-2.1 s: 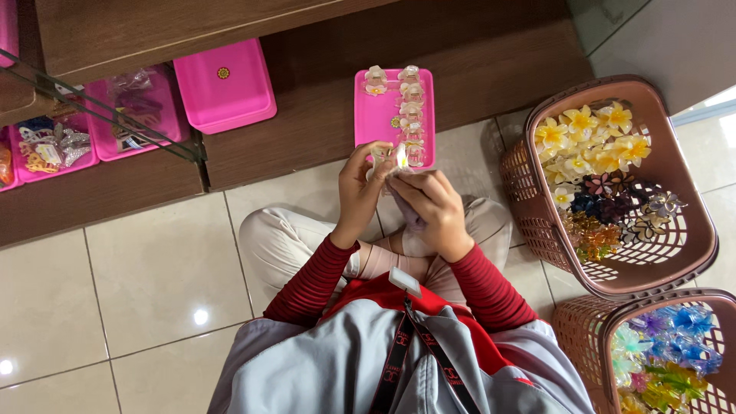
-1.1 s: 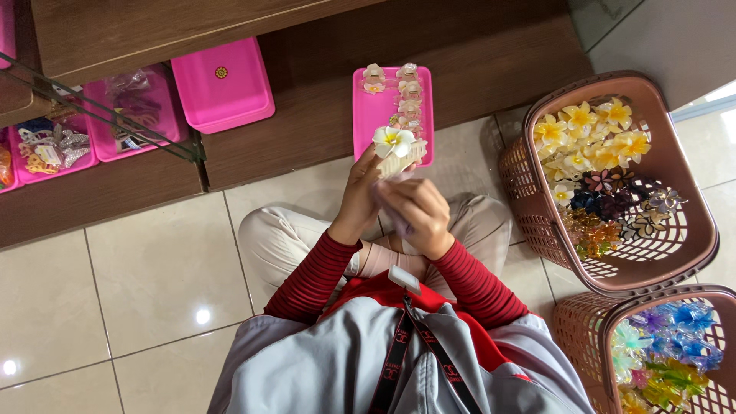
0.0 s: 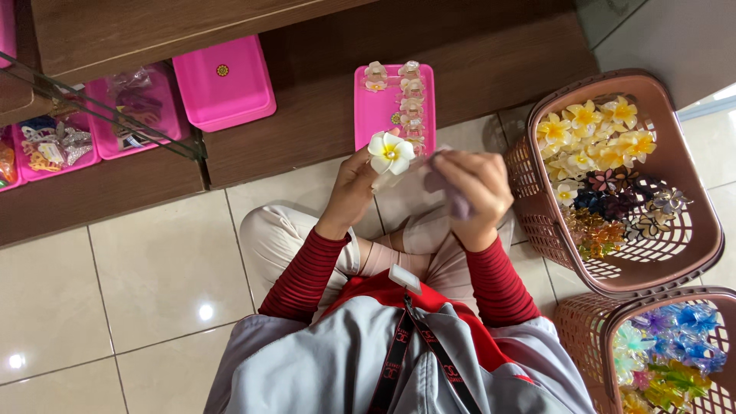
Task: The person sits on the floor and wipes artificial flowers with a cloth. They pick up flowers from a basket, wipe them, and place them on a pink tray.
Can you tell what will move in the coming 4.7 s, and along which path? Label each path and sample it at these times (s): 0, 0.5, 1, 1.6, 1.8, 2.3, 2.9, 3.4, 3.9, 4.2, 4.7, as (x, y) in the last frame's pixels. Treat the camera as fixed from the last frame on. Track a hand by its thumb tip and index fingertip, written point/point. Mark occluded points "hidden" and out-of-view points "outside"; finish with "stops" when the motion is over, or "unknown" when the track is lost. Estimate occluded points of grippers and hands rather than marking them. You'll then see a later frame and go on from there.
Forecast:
purple cloth: (449, 187) (436, 176) (427, 194) (401, 199) (422, 183) (454, 176) (449, 180) (450, 190) (463, 185) (450, 191) (446, 188)
white flower hair clip: (391, 155) (399, 158) (398, 145) (394, 137) (389, 137) (420, 155) (407, 174) (408, 175) (409, 166) stops
left hand: (381, 155)/(391, 132) (390, 161)/(391, 128) (390, 154)/(387, 122) (386, 141)/(387, 123) (380, 148)/(372, 126) (417, 185)/(398, 127) (417, 192)/(411, 157) (416, 185)/(414, 157) (413, 184)/(406, 146) (412, 190)/(408, 148) (395, 157)/(400, 144)
right hand: (452, 208)/(435, 162) (417, 164)/(418, 152) (421, 191)/(411, 168) (401, 188)/(397, 176) (427, 174)/(427, 164) (438, 155)/(444, 158) (443, 163)/(444, 155) (435, 172)/(433, 167) (460, 171)/(452, 161) (439, 176)/(430, 173) (425, 180)/(434, 175)

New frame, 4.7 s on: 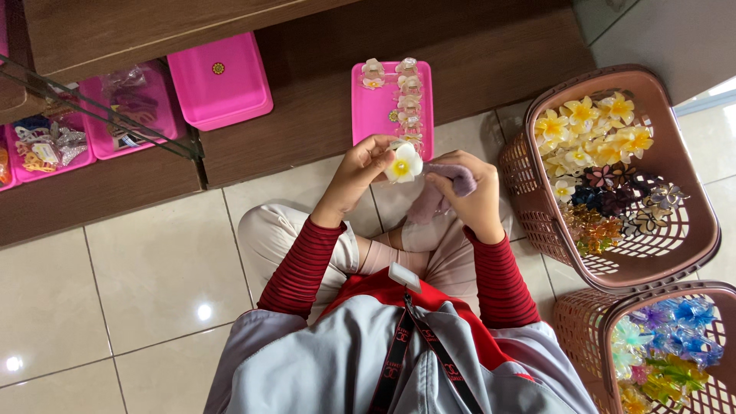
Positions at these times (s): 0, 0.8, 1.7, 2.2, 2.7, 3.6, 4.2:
purple cloth: (445, 184) (447, 181) (435, 186) (441, 177) (476, 173) (508, 177) (629, 187)
white flower hair clip: (403, 163) (412, 164) (408, 154) (359, 121) (378, 94) (377, 87) (377, 87)
left hand: (393, 153)/(398, 140) (409, 180)/(411, 146) (410, 171)/(394, 133) (369, 131)/(354, 105) (386, 106)/(379, 80) (436, 111)/(433, 88) (575, 156)/(586, 158)
right hand: (424, 175)/(432, 171) (432, 159)/(442, 161) (409, 178)/(427, 165) (425, 169)/(432, 162) (461, 161)/(468, 156) (492, 162)/(499, 160) (612, 176)/(614, 178)

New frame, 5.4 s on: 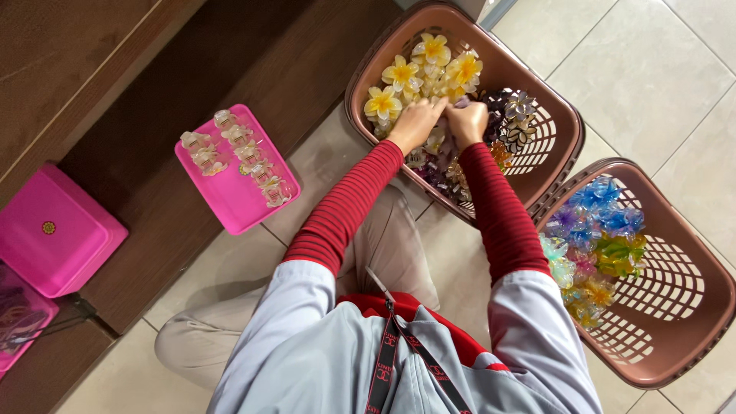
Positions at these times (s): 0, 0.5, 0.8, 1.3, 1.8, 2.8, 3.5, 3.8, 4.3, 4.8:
purple cloth: (460, 108) (449, 177) (361, 213) (281, 265) (270, 276) (246, 285) (207, 295) (221, 275) (233, 313) (237, 306)
white flower hair clip: hidden (397, 182) (315, 238) (224, 253) (190, 262) (201, 283) (193, 281) (191, 277) (203, 271) (174, 271)
left hand: (428, 119)/(445, 101) (386, 202)/(393, 156) (323, 261)/(319, 213) (242, 271)/(201, 239) (209, 277)/(171, 253) (218, 287)/(187, 268) (200, 279)/(175, 271) (201, 279)/(169, 268) (214, 272)/(186, 255) (184, 276)/(146, 264)
right hand: (443, 107)/(447, 116) (424, 176)/(421, 167) (334, 217)/(327, 207) (263, 292)/(256, 277) (251, 263)/(234, 263) (211, 285)/(210, 278) (189, 302)/(185, 280) (200, 262)/(197, 259) (203, 306)/(198, 308) (213, 300)/(204, 304)

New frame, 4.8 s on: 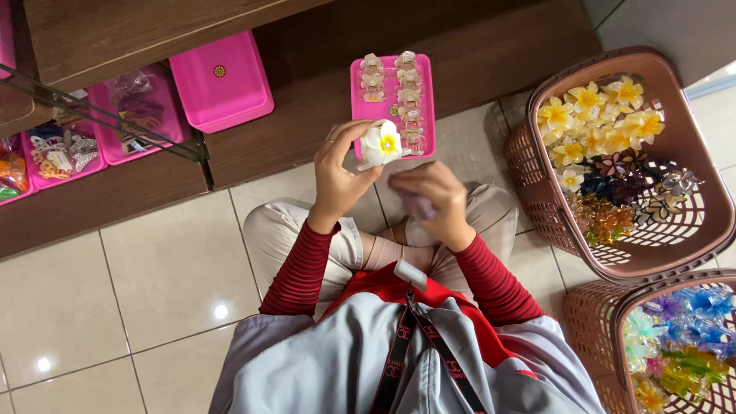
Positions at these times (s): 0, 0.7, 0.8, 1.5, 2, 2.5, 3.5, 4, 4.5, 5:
purple cloth: (416, 201) (442, 174) (435, 175) (452, 179) (457, 168) (439, 176) (423, 182) (424, 194) stops
white flower hair clip: (382, 145) (387, 150) (389, 152) (403, 155) (414, 166) (404, 155) (403, 147) (401, 152) (401, 154) (398, 163)
left hand: (380, 155)/(373, 125) (392, 168)/(377, 132) (397, 168)/(382, 132) (413, 176)/(397, 139) (398, 174)/(406, 145) (400, 173)/(396, 142) (386, 167)/(391, 132) (387, 168)/(394, 134) (382, 167)/(390, 133) (388, 174)/(394, 141)
right hand: (400, 186)/(391, 184) (444, 156)/(431, 160) (424, 166)/(416, 155) (420, 178)/(439, 171) (441, 156)/(447, 147) (423, 158)/(423, 148) (409, 168)/(401, 170) (407, 174)/(399, 167) (407, 168)/(400, 168) (412, 160)/(404, 156)

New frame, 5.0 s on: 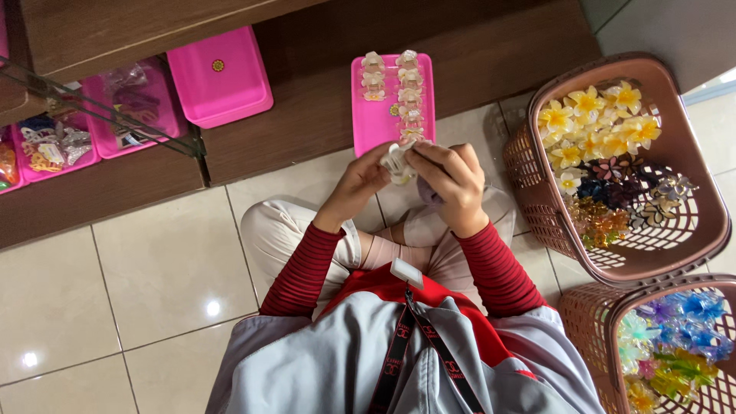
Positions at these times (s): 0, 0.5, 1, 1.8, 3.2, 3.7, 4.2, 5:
purple cloth: (427, 189) (422, 203) (448, 178) (431, 181) (431, 181) (429, 181) (420, 171) (438, 170)
left hand: (389, 173)/(396, 139) (390, 172)/(398, 138) (394, 177)/(402, 140) (389, 175)/(388, 139) (400, 182)/(382, 136) (401, 175)/(388, 137) (404, 181)/(400, 139) (404, 189)/(395, 139)
right hand: (416, 159)/(408, 154) (410, 181)/(404, 176) (453, 149)/(445, 141) (427, 157)/(416, 143) (429, 167)/(424, 157) (426, 187)/(419, 161) (411, 157)/(406, 152) (420, 152)/(418, 150)

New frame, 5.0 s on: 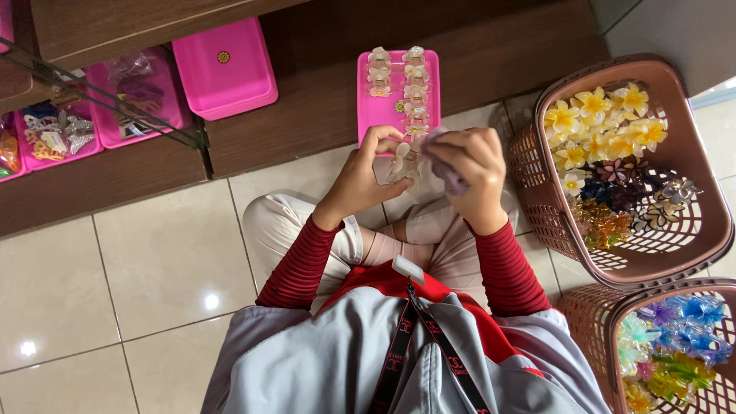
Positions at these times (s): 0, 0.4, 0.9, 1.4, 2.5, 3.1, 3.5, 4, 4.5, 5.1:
purple cloth: (445, 168) (424, 191) (425, 198) (433, 188) (444, 192) (461, 174) (445, 179) (437, 198) (445, 191) (427, 184)
left hand: (410, 186)/(402, 136) (414, 175)/(402, 139) (417, 172)/(413, 146) (413, 174)/(416, 134) (411, 181)/(409, 141) (410, 195)/(411, 156) (408, 189)/(408, 153) (405, 179)/(406, 124) (413, 179)/(419, 136) (410, 164)/(413, 145)
right hand: (428, 149)/(426, 147) (407, 176)/(407, 174) (407, 197)/(404, 166) (422, 163)/(418, 163) (435, 172)/(439, 174) (440, 164)/(445, 151) (433, 170)/(426, 161) (419, 181)/(413, 174) (427, 184)/(419, 171) (405, 182)/(407, 174)

